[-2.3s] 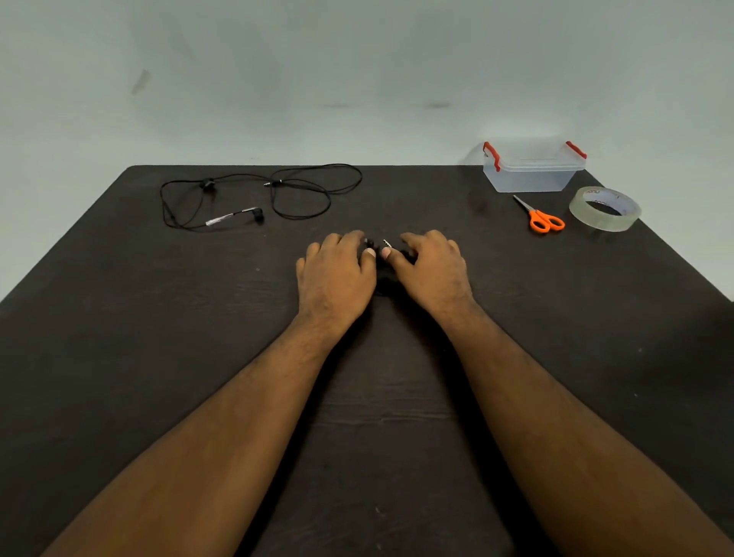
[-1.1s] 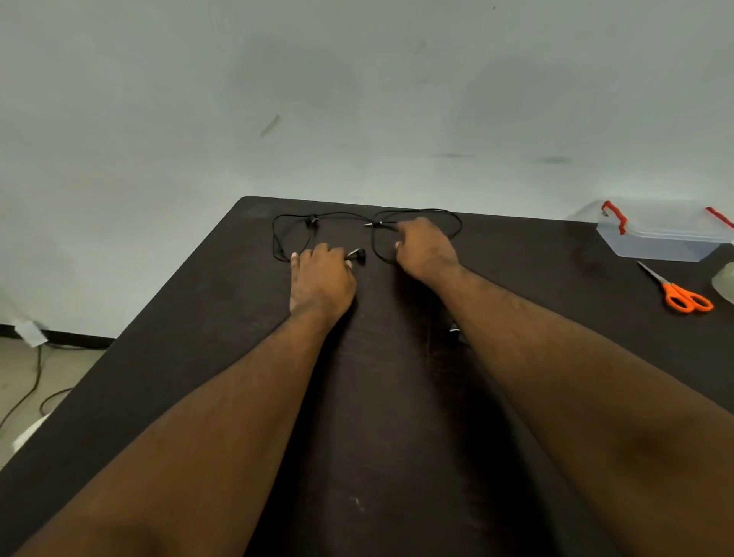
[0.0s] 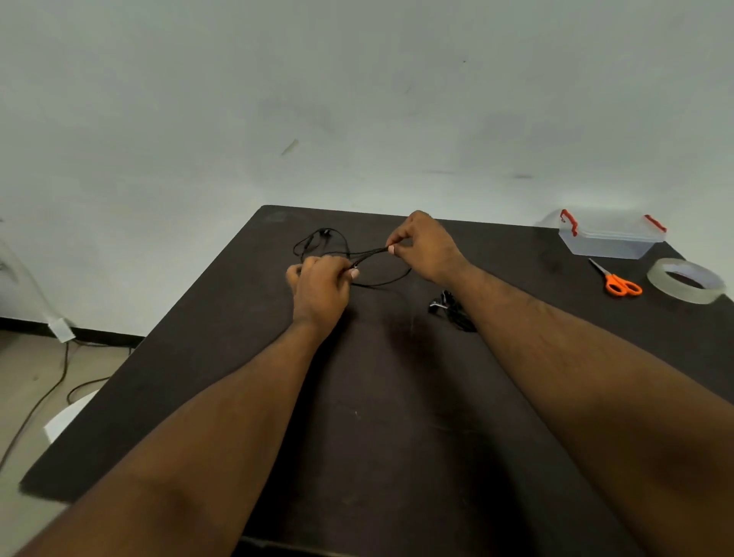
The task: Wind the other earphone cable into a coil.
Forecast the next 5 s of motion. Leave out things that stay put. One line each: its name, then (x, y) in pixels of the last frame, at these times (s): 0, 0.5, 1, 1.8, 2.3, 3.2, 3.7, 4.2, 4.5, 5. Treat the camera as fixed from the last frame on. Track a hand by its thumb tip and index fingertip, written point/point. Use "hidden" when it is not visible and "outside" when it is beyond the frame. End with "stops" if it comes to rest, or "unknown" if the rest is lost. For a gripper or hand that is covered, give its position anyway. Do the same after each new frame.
black wired earphones with silver remote: (358, 256) (329, 281) (386, 279) (400, 267) (403, 329) (397, 267) (417, 266) (399, 263) (433, 271) (413, 250)
left hand: (355, 267)/(352, 276) (258, 289)/(252, 281) (388, 251)/(388, 272) (299, 258)/(303, 273) (426, 270)/(430, 260) (269, 268)/(262, 265) (403, 261)/(390, 267) (288, 244)/(284, 255) (442, 260)/(436, 254) (341, 224)/(329, 234)
right hand: (390, 245)/(387, 247) (437, 228)/(432, 224) (400, 260)/(404, 270) (536, 276)/(534, 276) (426, 277)/(426, 281) (498, 270)/(499, 270) (434, 276)/(437, 281) (486, 282)/(490, 289) (443, 274)/(447, 281) (475, 273)/(475, 286)

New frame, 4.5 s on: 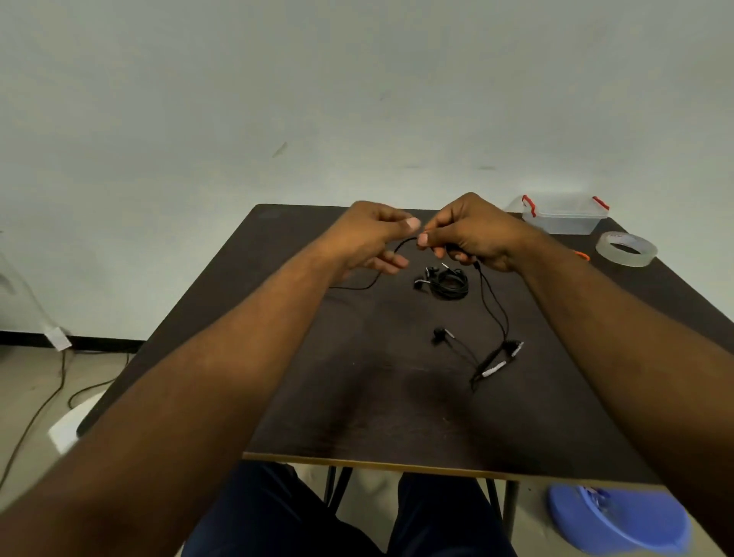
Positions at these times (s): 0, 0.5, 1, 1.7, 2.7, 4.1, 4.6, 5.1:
black wired earphones with silver remote: (411, 240) (394, 225) (408, 234) (402, 222) (404, 226) (414, 253) (428, 247) (413, 247)
left hand: (416, 228)/(412, 227) (334, 206)/(325, 215) (403, 229)/(403, 220) (379, 213)/(370, 219) (370, 216)/(361, 227) (409, 249)/(396, 263) (343, 239)/(337, 250) (420, 242)/(403, 255)
right hand: (418, 241)/(421, 246) (443, 238)/(443, 249) (408, 237)/(414, 247) (434, 238)/(431, 245) (457, 229)/(467, 241) (423, 259)/(422, 249) (523, 251)/(521, 248) (404, 259)/(397, 233)

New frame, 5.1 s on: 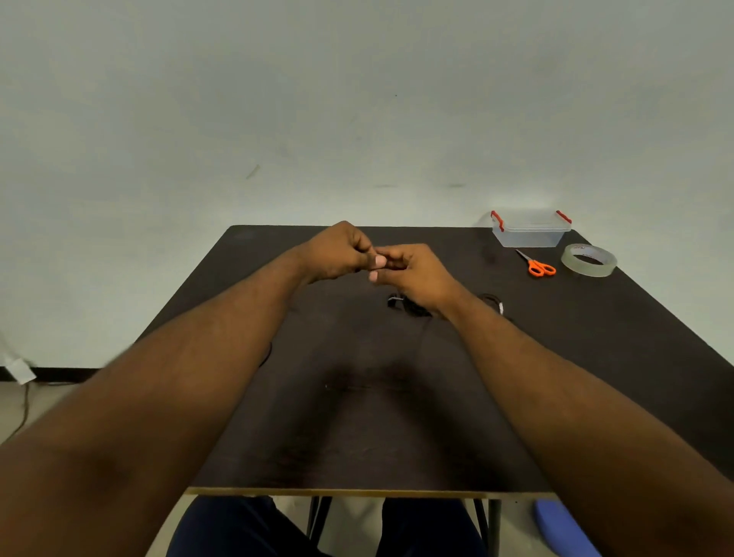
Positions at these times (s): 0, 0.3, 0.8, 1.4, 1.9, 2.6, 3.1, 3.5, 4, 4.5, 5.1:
black wired earphones with silver remote: (381, 266) (384, 252) (389, 266) (378, 256) (426, 253) (440, 320) (454, 315) (357, 263) (452, 305) (461, 309) (351, 222)
left hand: (388, 262)/(371, 275) (335, 247)/(329, 260) (305, 247)/(298, 258) (379, 249)/(367, 265) (315, 241)/(308, 253) (378, 253)/(362, 269) (344, 282)/(335, 296) (326, 205)/(332, 204) (384, 252)/(402, 256) (362, 244)/(369, 247) (335, 168)/(346, 169)
right hand: (373, 279)/(365, 254) (428, 258)/(428, 255) (467, 275)/(467, 260) (375, 261)/(373, 255) (462, 255)/(464, 259) (376, 269)/(373, 254) (399, 252)/(400, 250) (365, 274)/(366, 282) (381, 216)/(381, 220) (380, 242)/(377, 244) (370, 251)/(365, 261)

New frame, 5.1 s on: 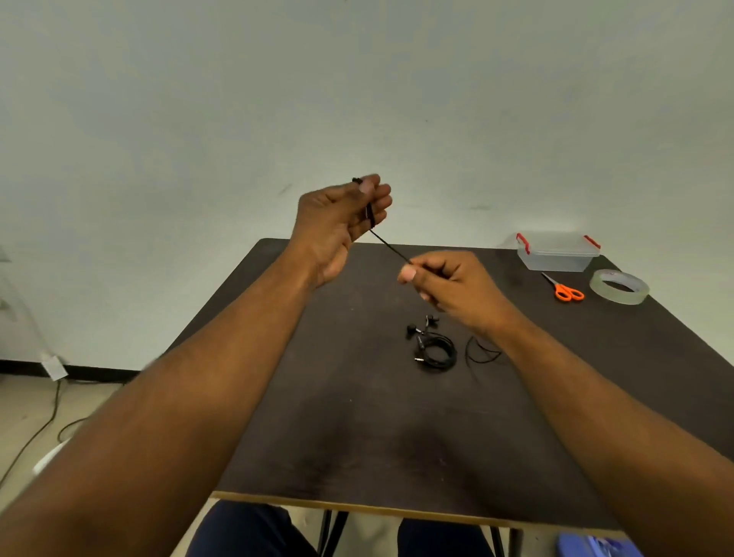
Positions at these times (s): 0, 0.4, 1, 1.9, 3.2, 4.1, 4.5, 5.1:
black wired earphones with silver remote: (384, 241) (411, 263) (419, 260) (428, 229) (375, 205) (385, 220) (378, 233) (377, 256)
left hand: (371, 190)/(381, 191) (419, 247)/(435, 262) (426, 240)/(443, 258) (429, 201)/(455, 209) (383, 184)/(388, 182) (367, 183)/(391, 204) (362, 190)/(378, 222) (372, 225)/(371, 243)
right hand: (402, 270)/(396, 279) (426, 231)/(425, 242) (438, 225)/(442, 227) (438, 213)/(440, 248) (395, 273)/(387, 279) (407, 250)/(397, 234) (401, 255)/(391, 246) (386, 251)/(381, 258)

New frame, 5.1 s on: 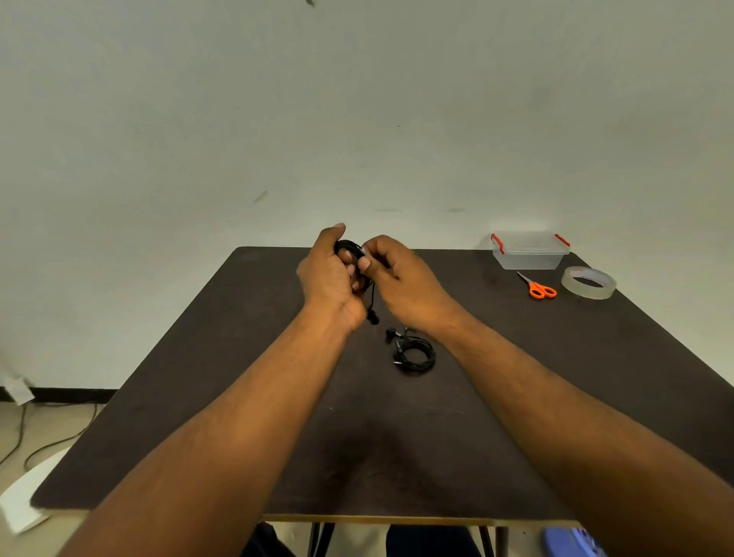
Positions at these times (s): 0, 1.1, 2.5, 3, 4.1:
black wired earphones with silver remote: (351, 262) (383, 278) (381, 278) (368, 270) (366, 275)
left hand: (346, 231)/(345, 250) (381, 258)/(387, 267) (382, 252)/(390, 263) (365, 247)/(374, 254) (364, 250)/(379, 251)
right hand: (360, 257)/(355, 264) (391, 262)/(386, 271) (390, 262)/(382, 262) (378, 252)/(370, 247) (377, 256)/(373, 255)

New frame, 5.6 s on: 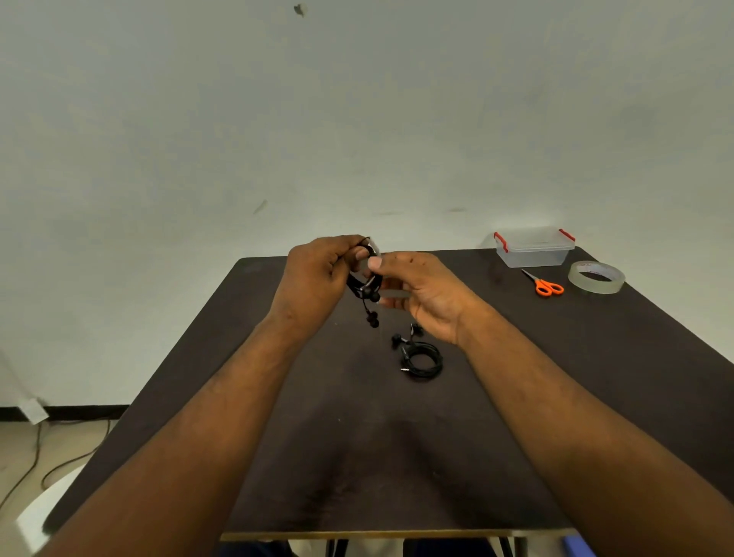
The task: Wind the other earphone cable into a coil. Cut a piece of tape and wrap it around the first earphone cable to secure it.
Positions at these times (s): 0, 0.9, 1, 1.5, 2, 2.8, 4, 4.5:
black wired earphones with silver remote: (365, 273) (373, 309) (375, 317) (364, 323) (332, 355) (322, 373) (347, 371) (347, 371)
orange-handled scissors: (544, 286) (544, 286) (544, 286) (544, 286) (544, 286) (544, 286) (544, 286) (543, 310)
roll of clear tape: (596, 277) (596, 277) (596, 277) (596, 277) (596, 277) (596, 277) (596, 277) (577, 286)
left hand: (353, 250)/(373, 248) (366, 289)/(366, 259) (366, 294)/(377, 285) (346, 309)/(355, 321) (324, 339)/(323, 347) (317, 344)/(312, 353) (559, 300)/(556, 289) (542, 316)/(535, 327)
right hand: (366, 262)/(365, 269) (385, 303)/(395, 314) (382, 309)/(395, 321) (362, 321)/(357, 310) (365, 350)/(357, 348) (346, 374)/(333, 346) (610, 298)/(605, 274) (590, 301)/(580, 288)

